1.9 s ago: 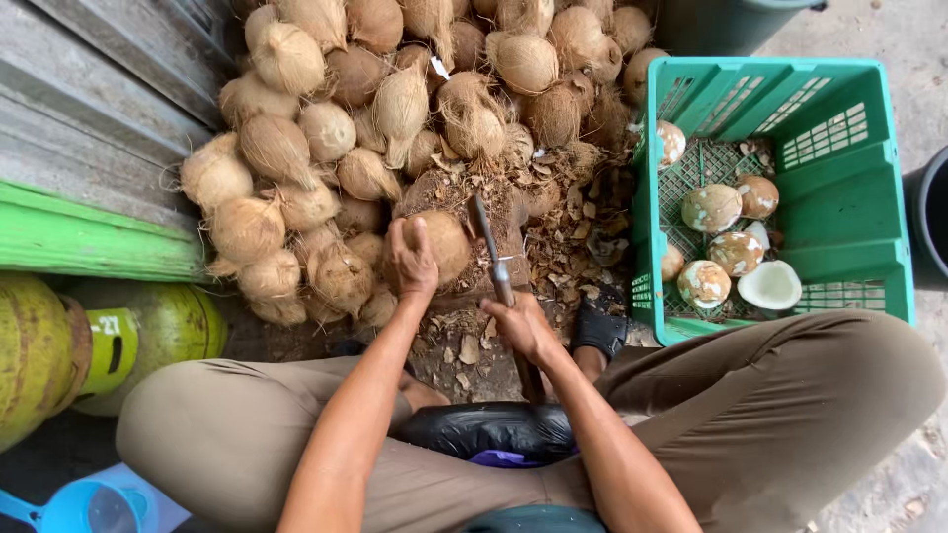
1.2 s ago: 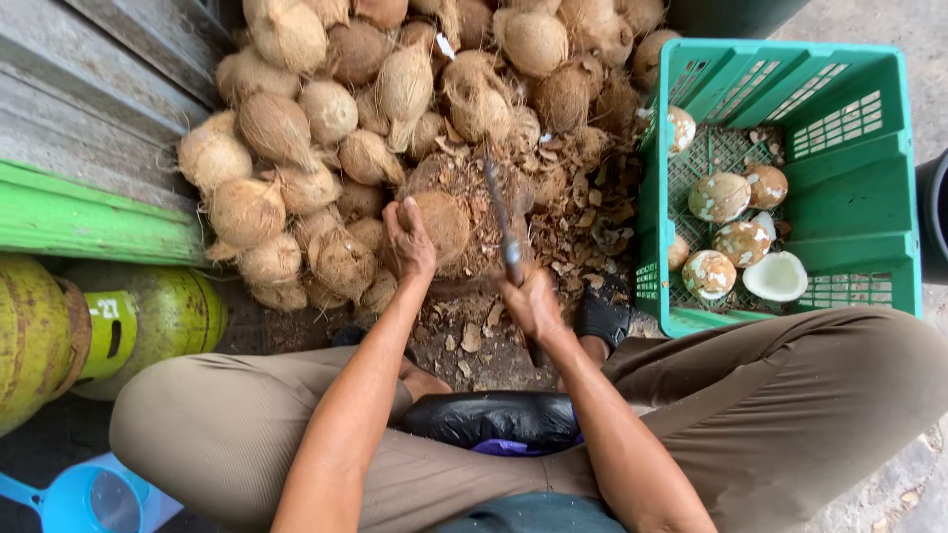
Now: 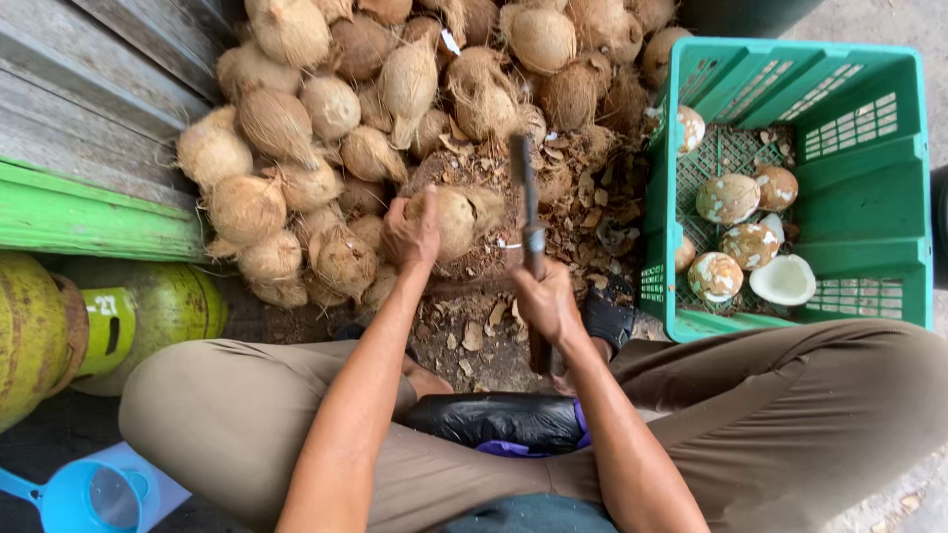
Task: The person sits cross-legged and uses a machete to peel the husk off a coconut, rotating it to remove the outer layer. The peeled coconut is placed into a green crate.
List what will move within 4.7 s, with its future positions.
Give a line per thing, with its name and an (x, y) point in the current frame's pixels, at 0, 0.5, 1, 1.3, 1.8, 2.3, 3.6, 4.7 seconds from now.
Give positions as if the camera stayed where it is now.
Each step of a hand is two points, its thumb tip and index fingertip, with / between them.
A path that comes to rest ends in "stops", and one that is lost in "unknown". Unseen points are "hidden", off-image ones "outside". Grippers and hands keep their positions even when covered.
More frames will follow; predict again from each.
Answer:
wooden-handled machete: (533, 244) (544, 219) (532, 223) (518, 245) (474, 187) stops
tuft of coconut husk fibre: (487, 209) (496, 199) (487, 197) (485, 203) (482, 200) (469, 197) (482, 228) (616, 255)
left hand: (426, 184)/(417, 207) (435, 191)/(420, 207) (410, 199)/(410, 217) (416, 210)/(412, 228) (456, 215)/(406, 188) (452, 193)/(413, 180) (456, 251)/(412, 186) (449, 216)/(424, 197)
right hand: (511, 261)/(520, 281) (510, 257)/(516, 280) (515, 250)/(525, 264) (511, 263)/(533, 237) (478, 231)/(464, 185) (480, 231)/(483, 245) (485, 229)/(493, 238) (652, 239)/(661, 244)

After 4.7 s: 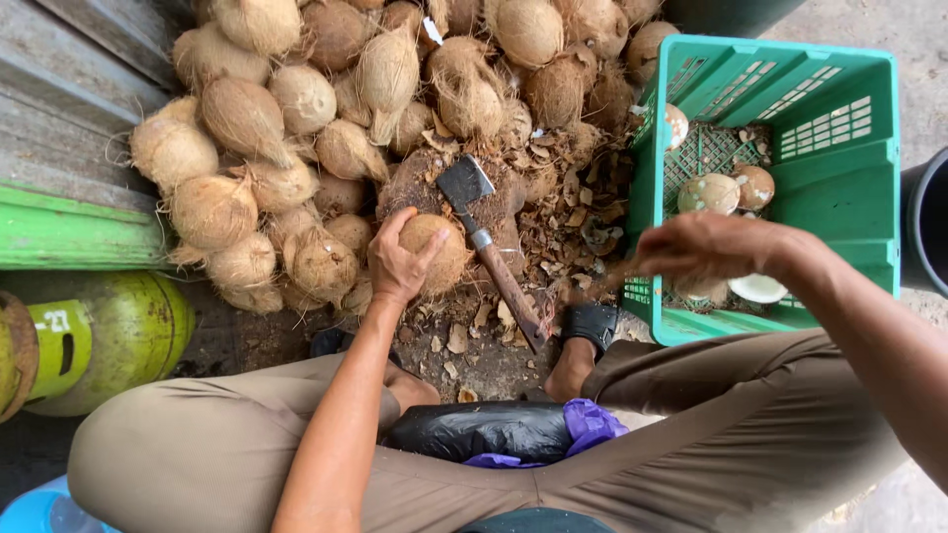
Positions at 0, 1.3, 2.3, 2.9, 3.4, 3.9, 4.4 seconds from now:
brown coconut: (432, 253) (440, 240) (438, 249) (440, 234) (443, 239) (447, 247) (445, 235)
wooden-handled machete: (484, 246) (510, 226) (504, 283) (531, 265) (506, 273) (518, 275) (506, 266)
left hand: (444, 235)/(415, 213) (416, 203)/(417, 211) (410, 200)/(413, 212) (410, 209)/(413, 224) (413, 203)/(418, 221) (418, 204)/(419, 225) (438, 208)/(420, 224)
right hand: (652, 262)/(658, 266) (504, 273)/(516, 247) (493, 300)/(504, 312) (507, 290)/(512, 303) (497, 299)/(500, 313) stops

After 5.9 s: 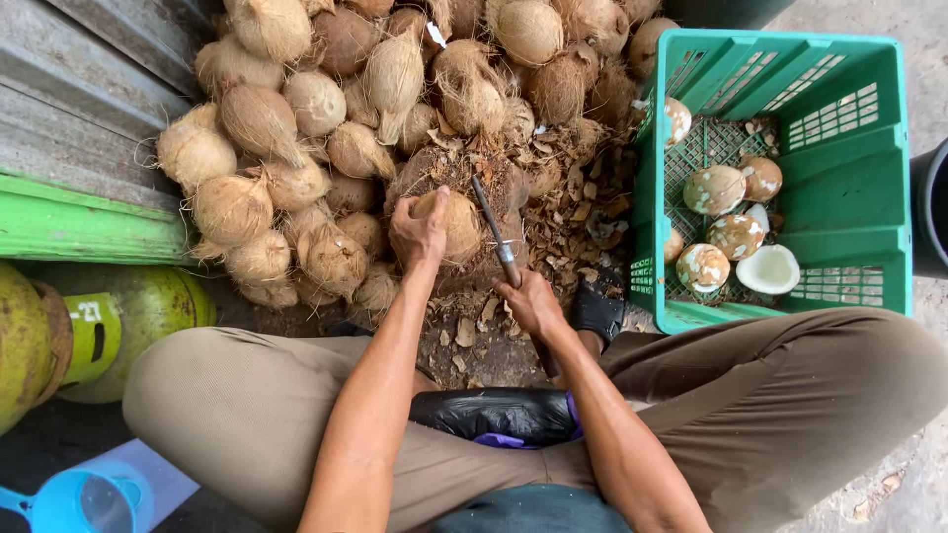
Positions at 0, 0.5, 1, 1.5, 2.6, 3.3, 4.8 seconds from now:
wooden-handled machete: (507, 259) (533, 244) (500, 259) (504, 250) (538, 245) (537, 236) (510, 262)
left hand: (437, 198)/(423, 212) (429, 194)/(428, 197) (430, 189)/(427, 192) (450, 197)/(429, 205) (428, 178)/(425, 197) (428, 177)/(423, 197) (441, 191)/(432, 206)
right hand: (495, 283)/(509, 298) (501, 260)/(515, 289) (500, 283)/(500, 291) (491, 273)/(506, 286) (507, 259)/(517, 286) (501, 263)/(505, 285) (490, 279)/(505, 301)

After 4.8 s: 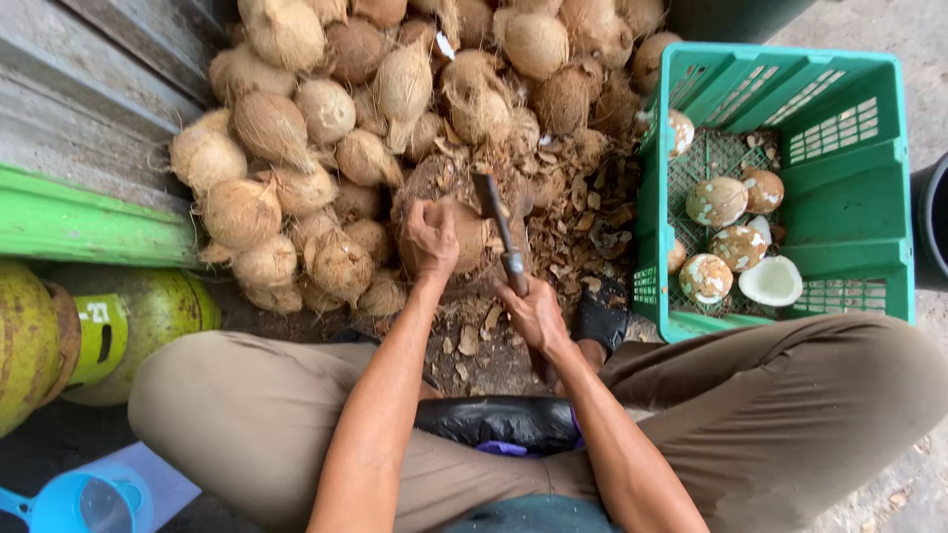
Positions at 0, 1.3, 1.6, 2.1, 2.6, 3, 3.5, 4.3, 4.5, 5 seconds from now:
wooden-handled machete: (514, 266) (501, 271) (525, 245) (539, 254) (497, 271) (515, 258) (532, 238) (502, 265) (525, 246) (505, 267)
left hand: (447, 196)/(438, 210) (423, 207)/(428, 220) (431, 199)/(435, 219) (433, 199)/(434, 214) (431, 193)/(435, 211) (432, 197)/(433, 210) (460, 214)/(433, 194) (421, 196)/(424, 200) (424, 204)/(425, 209) (435, 205)/(425, 204)
right hand: (494, 282)/(509, 305) (489, 292)/(492, 296) (504, 267)/(512, 288) (505, 269)/(516, 298) (494, 287)/(504, 303) (506, 276)/(503, 290) (517, 258)/(519, 268) (485, 278)/(489, 293) (497, 264)/(502, 288) (488, 284)/(494, 306)

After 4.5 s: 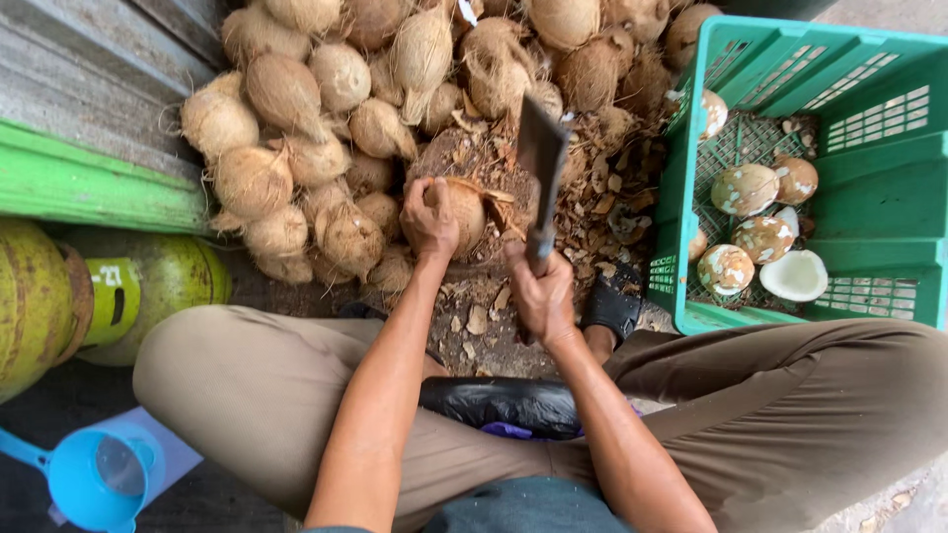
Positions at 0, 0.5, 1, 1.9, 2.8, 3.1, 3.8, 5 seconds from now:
wooden-handled machete: (539, 235) (516, 256) (536, 244) (535, 243) (530, 230) (508, 260) (520, 262) (532, 253)
left hand: (436, 187)/(437, 192) (447, 188)/(437, 186) (452, 203)/(432, 190) (443, 187)/(436, 189) (460, 195)/(433, 173) (439, 182)/(436, 186) (442, 193)/(439, 191) (446, 180)/(437, 186)
right hand: (510, 253)/(513, 278) (498, 272)/(503, 294) (510, 260)/(516, 278) (504, 256)/(517, 287) (513, 255)/(523, 275) (491, 275)/(507, 295) (497, 270)/(509, 293) (514, 255)/(520, 273)

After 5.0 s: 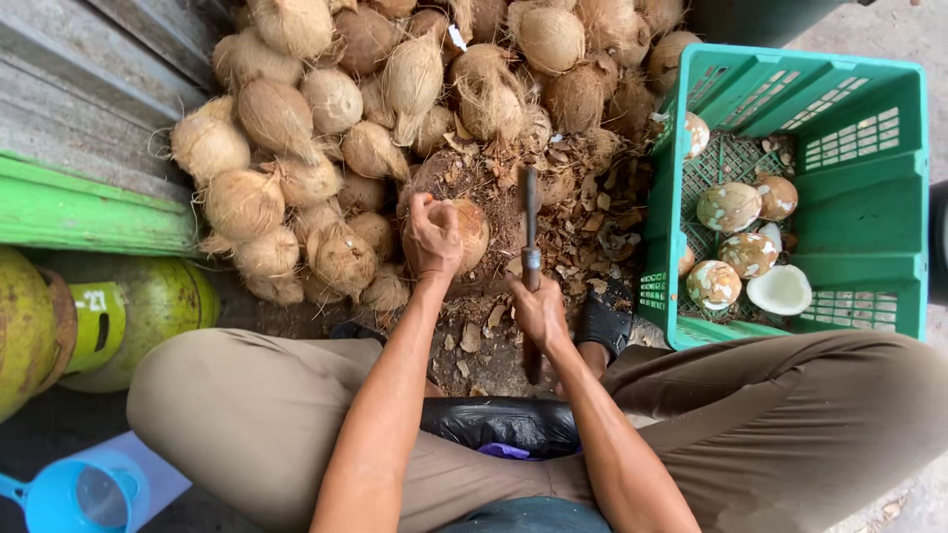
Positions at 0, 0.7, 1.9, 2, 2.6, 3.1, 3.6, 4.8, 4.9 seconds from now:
left hand: (447, 192)/(438, 197) (455, 196)/(435, 190) (462, 200)/(425, 187) (474, 207)/(429, 182) (458, 193)/(440, 198) (458, 184)/(442, 195) (458, 195)/(437, 204) stops
right hand: (514, 266)/(520, 284) (505, 274)/(510, 290) (502, 278)/(511, 293) (499, 279)/(515, 295) (499, 275)/(519, 299) (502, 270)/(513, 291) (507, 283)/(517, 299) (500, 279)/(506, 294) (493, 285)/(505, 300)

